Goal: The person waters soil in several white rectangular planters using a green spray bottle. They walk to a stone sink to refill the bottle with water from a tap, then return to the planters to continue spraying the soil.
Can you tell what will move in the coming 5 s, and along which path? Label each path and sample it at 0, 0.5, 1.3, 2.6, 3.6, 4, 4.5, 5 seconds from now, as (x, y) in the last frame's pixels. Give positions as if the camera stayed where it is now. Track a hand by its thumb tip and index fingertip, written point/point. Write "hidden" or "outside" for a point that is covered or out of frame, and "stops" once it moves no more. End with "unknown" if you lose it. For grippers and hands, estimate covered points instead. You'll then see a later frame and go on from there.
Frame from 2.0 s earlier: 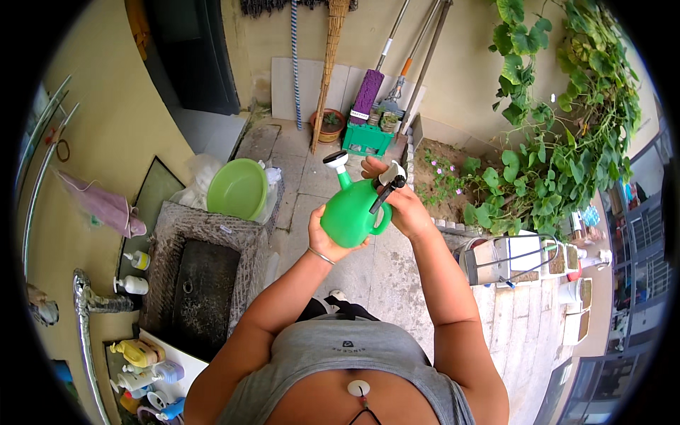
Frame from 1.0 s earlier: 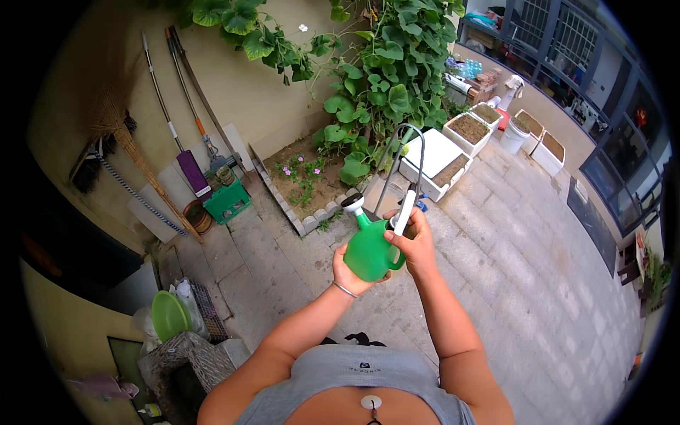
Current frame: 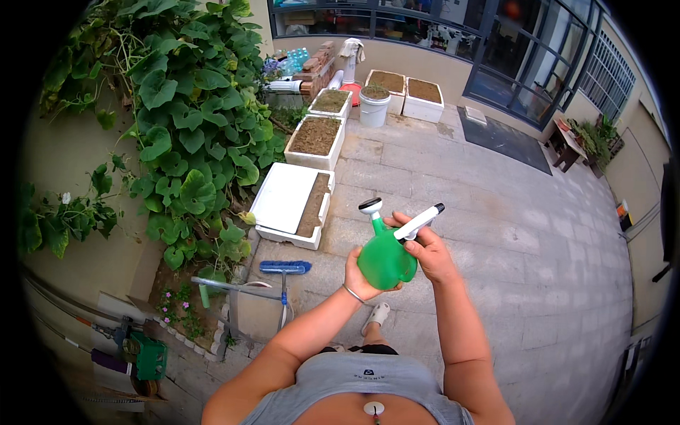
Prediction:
green spray bottle: (387, 257) (408, 150) (426, 76) (430, 55) (421, 103) (421, 101) (430, 100) (434, 104)
left hand: (361, 243)/(392, 239) (387, 150)/(406, 148) (417, 75)/(435, 80) (425, 63)/(428, 65) (411, 116)/(410, 120) stops
right hand: (407, 239)/(400, 216) (414, 132)/(408, 126) (427, 62)/(422, 61) (432, 53)/(438, 51) (422, 103)/(422, 101) (424, 102)/(425, 100) (430, 102)/(433, 99) (433, 106)/(435, 102)

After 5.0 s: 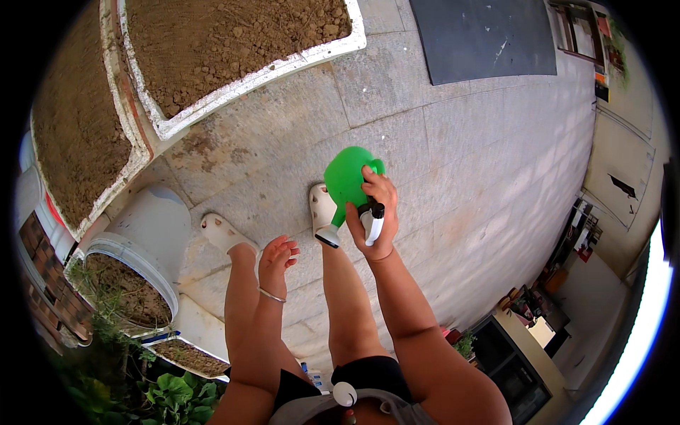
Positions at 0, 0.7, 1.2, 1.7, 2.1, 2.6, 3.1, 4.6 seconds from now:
green spray bottle: (352, 181) (357, 185) (336, 188) (341, 187) (351, 206) (318, 202) (309, 212) (283, 246)
right hand: (352, 204)/(363, 187) (386, 179)/(401, 167) (358, 176)/(372, 160) (359, 176)/(368, 157) (366, 194)/(370, 173) (339, 200)/(342, 178) (326, 210)/(327, 187) (294, 254)/(287, 237)

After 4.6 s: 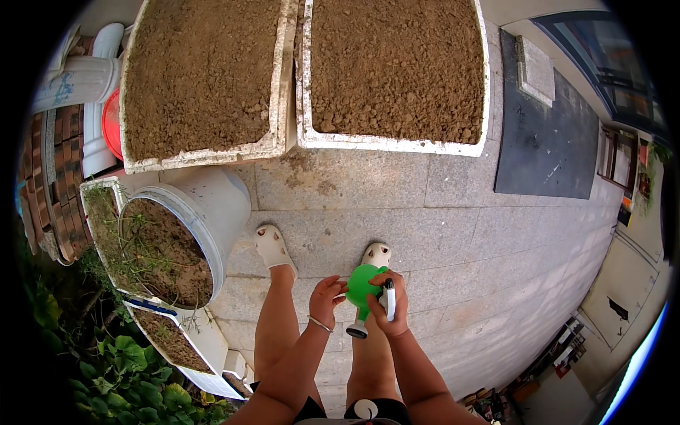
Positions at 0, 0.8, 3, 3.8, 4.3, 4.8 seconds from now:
green spray bottle: (367, 287) (372, 277) (373, 294) (380, 288) (396, 265) (398, 251)
right hand: (372, 297)/(377, 282) (379, 286)/(386, 271) (380, 303)/(387, 289) (395, 289)/(404, 276) (414, 265)/(423, 252) (416, 249)/(425, 236)

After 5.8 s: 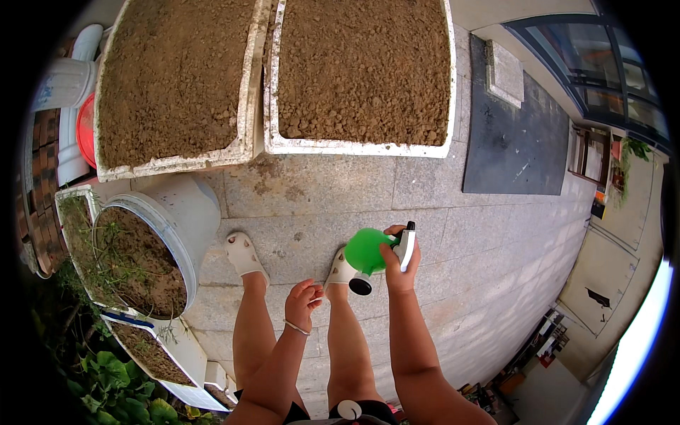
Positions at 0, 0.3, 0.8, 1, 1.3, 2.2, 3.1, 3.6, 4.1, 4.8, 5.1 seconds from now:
green spray bottle: (369, 251) (366, 245) (365, 244) (368, 243) (367, 243) (369, 271) (357, 273) (348, 273) (341, 269) (337, 297) (335, 296)
right hand: (385, 247)/(391, 232) (380, 242)/(387, 229) (383, 238)/(391, 224) (387, 239)/(394, 223) (387, 240)/(395, 225) (388, 269)/(395, 256) (372, 272)/(379, 260) (362, 272)/(367, 258) (356, 273)/(364, 248) (365, 312)/(377, 278) (372, 330)/(390, 268)

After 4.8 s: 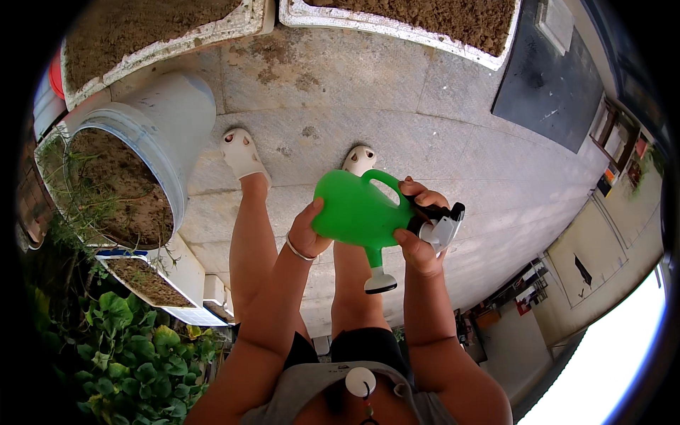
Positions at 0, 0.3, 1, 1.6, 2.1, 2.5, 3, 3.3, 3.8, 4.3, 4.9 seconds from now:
green spray bottle: (361, 211) (354, 208) (347, 206) (347, 205) (344, 203) (348, 206) (352, 213) (352, 215) (352, 216) (350, 218) (350, 211)
left hand: (315, 197)/(341, 191) (307, 197)/(329, 189) (306, 205)/(318, 182) (311, 218)/(312, 167) (306, 219)/(310, 165) (308, 204)/(323, 174) (311, 199)/(327, 195) (314, 199)/(330, 197) (313, 198)/(331, 197) (317, 196)/(332, 199) (312, 195)/(329, 194)
right hand: (399, 236)/(421, 195) (409, 264)/(432, 184) (431, 221)/(441, 194) (433, 230)/(444, 209) (433, 230)/(445, 210) (424, 230)/(441, 201) (426, 228)/(437, 198) (428, 223)/(436, 195) (427, 220)/(434, 193) (405, 241)/(410, 218) (403, 228)/(435, 203)

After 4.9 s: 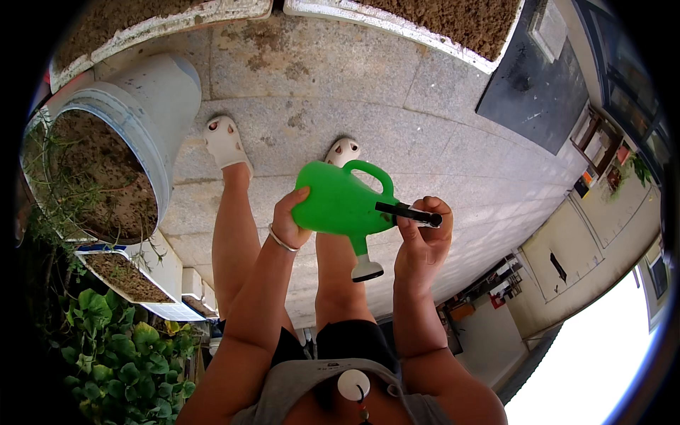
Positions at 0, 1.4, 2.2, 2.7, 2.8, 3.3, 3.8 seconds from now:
green spray bottle: (342, 203) (338, 215) (333, 218) (334, 210) (336, 208) (351, 215) outside
left hand: (301, 186)/(318, 186) (310, 190)/(332, 192) (309, 189)/(335, 189) (302, 186)/(326, 187) (302, 186)/(326, 187) (310, 187)/(337, 186) (346, 389)/(421, 355)
right hand: (398, 222)/(428, 197) (377, 261)/(396, 166) (348, 261)/(360, 215) (354, 250)/(368, 199) (361, 249)/(381, 190) (397, 256)/(412, 210) unknown

